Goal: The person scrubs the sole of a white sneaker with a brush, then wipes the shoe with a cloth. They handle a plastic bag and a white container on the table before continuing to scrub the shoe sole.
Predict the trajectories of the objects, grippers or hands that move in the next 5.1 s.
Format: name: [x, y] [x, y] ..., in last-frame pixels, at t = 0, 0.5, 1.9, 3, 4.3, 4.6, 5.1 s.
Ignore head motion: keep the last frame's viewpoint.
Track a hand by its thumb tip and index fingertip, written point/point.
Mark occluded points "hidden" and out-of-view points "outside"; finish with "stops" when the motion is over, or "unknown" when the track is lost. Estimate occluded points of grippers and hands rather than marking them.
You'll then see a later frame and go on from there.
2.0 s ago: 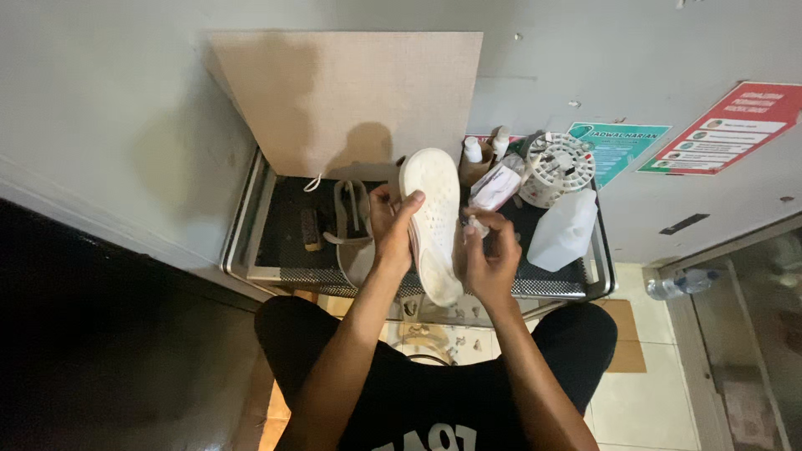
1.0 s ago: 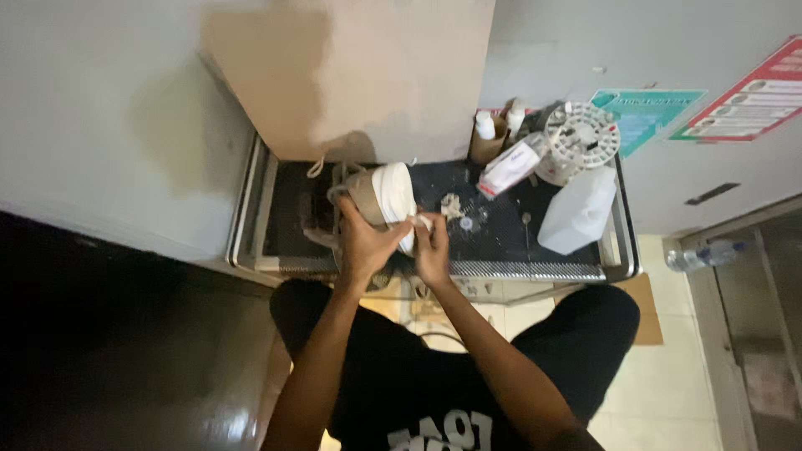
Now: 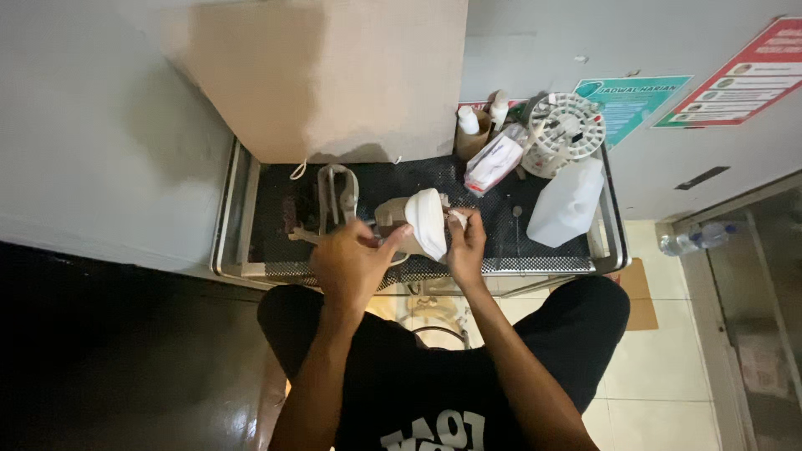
beige shoe with white sole: [417, 223] [391, 216] [413, 230] [415, 228] [426, 235] [421, 237] [422, 245]
small white cloth wad: [457, 218] [455, 199] [442, 236] [441, 230] [443, 220] hidden hidden
left hand: [407, 233]/[372, 244] [404, 241]/[363, 190] [422, 256]/[405, 206] [427, 255]/[407, 205] [437, 262]/[415, 213] [435, 264]/[408, 216] [434, 272]/[409, 225]
right hand: [454, 216]/[452, 213] [456, 204]/[455, 195] [430, 235]/[428, 236] [436, 234]/[437, 231] [446, 222]/[448, 226] [441, 219]/[442, 224] [434, 229]/[440, 235]

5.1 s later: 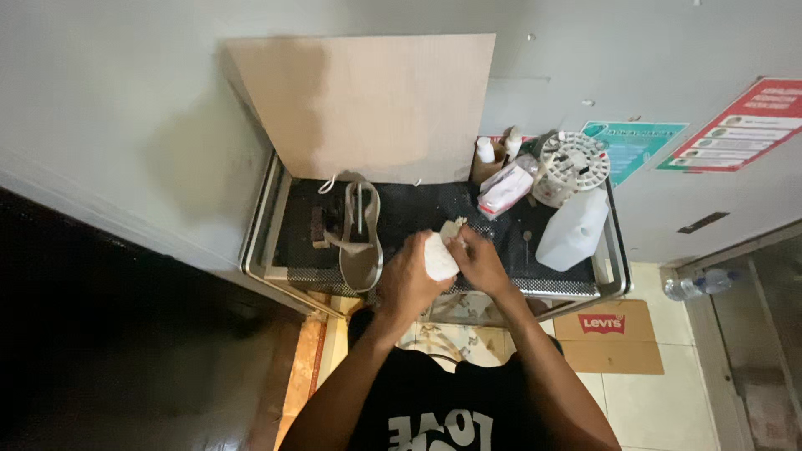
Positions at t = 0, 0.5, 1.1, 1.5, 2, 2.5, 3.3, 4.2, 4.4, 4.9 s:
small white cloth wad: hidden hidden [473, 247] [463, 262] [458, 252] [461, 254] [461, 255] [449, 250] hidden hidden
right hand: [450, 241]/[456, 248] [455, 240]/[453, 246] [459, 243]/[467, 254] [459, 267]/[455, 262] [456, 250]/[459, 252] [459, 247]/[473, 262] [461, 254]/[464, 267] [451, 245]/[454, 261] [461, 245]/[469, 254] [455, 250]/[460, 261]

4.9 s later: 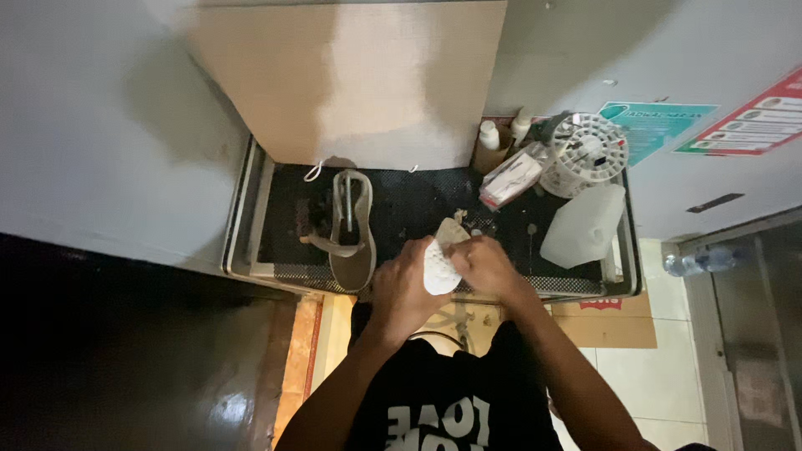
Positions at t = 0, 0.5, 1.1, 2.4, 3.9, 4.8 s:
small white cloth wad: hidden hidden [457, 267] [467, 251] [460, 224] [468, 238]
right hand: [453, 253]/[458, 263] [451, 230]/[459, 253] [450, 264]/[448, 270] [466, 255]/[469, 259] [463, 229]/[458, 239] [471, 237]/[466, 249]

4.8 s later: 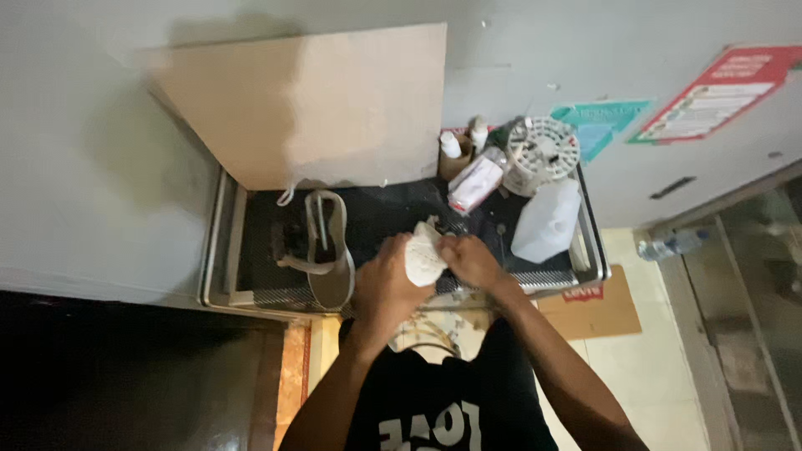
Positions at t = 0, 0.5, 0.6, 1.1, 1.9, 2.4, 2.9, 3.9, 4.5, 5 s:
small white cloth wad: [439, 243] [437, 252] [443, 241] [438, 238] [430, 222] [439, 234] [440, 241] [437, 248] [445, 265] [437, 252]
left hand: [427, 283]/[411, 240] [429, 280]/[413, 239] [429, 283]/[416, 240] [419, 282]/[397, 236] [425, 295]/[407, 249] [424, 296]/[404, 249] [416, 291]/[399, 249] [417, 292]/[399, 249] [421, 303]/[403, 250] [434, 309]/[410, 256]
right hand: [441, 241]/[439, 253] [438, 253]/[439, 269] [447, 239]/[448, 257] [444, 239]/[442, 248] [430, 221]/[435, 232] [442, 232]/[445, 240] [442, 248]/[444, 254] [436, 252]/[434, 253] [441, 274]/[442, 273] [433, 255]/[435, 256]

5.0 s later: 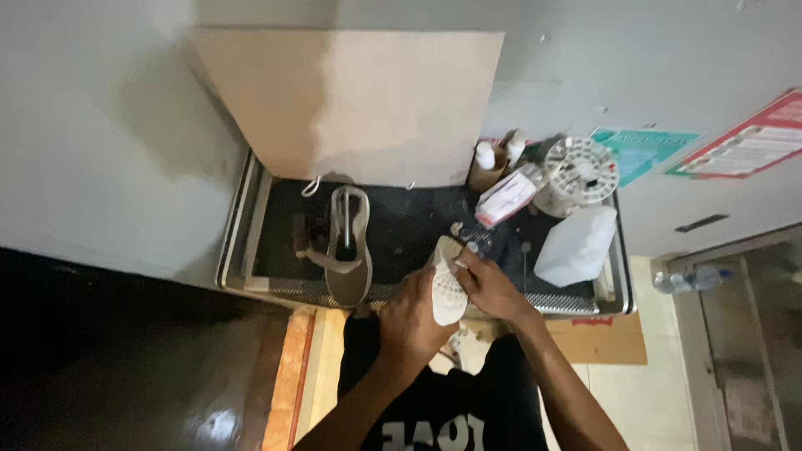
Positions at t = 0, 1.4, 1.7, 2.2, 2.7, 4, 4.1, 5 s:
beige shoe with white sole: [447, 282] [429, 286] [435, 286] [433, 284] [446, 272] [447, 266] [450, 260] [463, 251]
small white cloth wad: [459, 264] [449, 259] [456, 251] [452, 265] [495, 238] [481, 225] [482, 235] [466, 257]
left hand: [453, 324]/[434, 268] [437, 322]/[411, 277] [436, 326]/[414, 279] [440, 319]/[414, 274] [444, 318]/[418, 273] [457, 252]/[445, 216] [456, 237]/[448, 193] [460, 214]/[458, 192]
right hand: [455, 268]/[457, 269] [447, 263]/[449, 269] [454, 253]/[461, 258] [453, 267]/[453, 271] [496, 236]/[490, 231] [490, 230]/[484, 216] [484, 242]/[487, 226] [461, 268]/[464, 267]

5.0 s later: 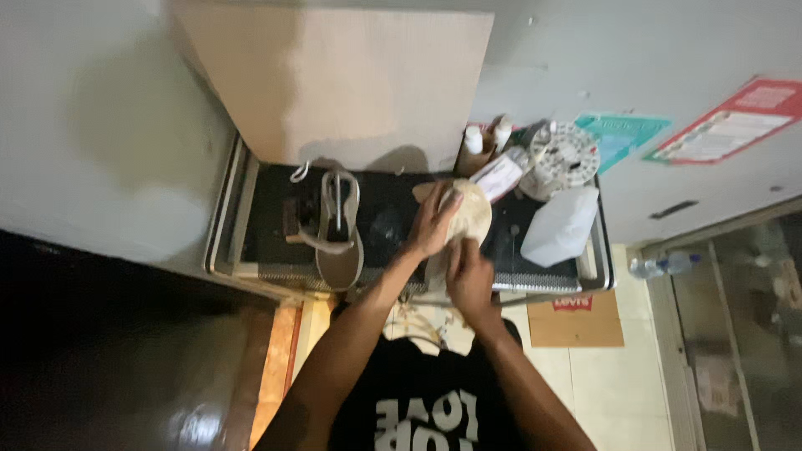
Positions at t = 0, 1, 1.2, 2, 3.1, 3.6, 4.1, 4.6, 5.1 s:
beige shoe with white sole: [459, 232] [451, 237] [449, 237] [453, 237] [450, 234] [444, 234] [443, 234] [439, 225] [442, 232]
small white cloth wad: [461, 238] [463, 228] [463, 231] [462, 244] [460, 231] [452, 233] [443, 244] [435, 207] hidden
left hand: [457, 194]/[455, 174] [448, 199]/[455, 185] [450, 194]/[454, 180] [453, 197]/[460, 187] [444, 197]/[448, 180] [433, 196]/[432, 180] [424, 199]/[434, 192] [414, 206]/[430, 188] [439, 196]/[452, 184]
right hand: [456, 248]/[459, 248] [467, 238]/[463, 231] [458, 226]/[462, 220] [459, 250]/[465, 247] [460, 235]/[459, 234] [453, 241]/[453, 240] [440, 254]/[444, 256] [437, 214]/[441, 218] [464, 205]/[466, 203]

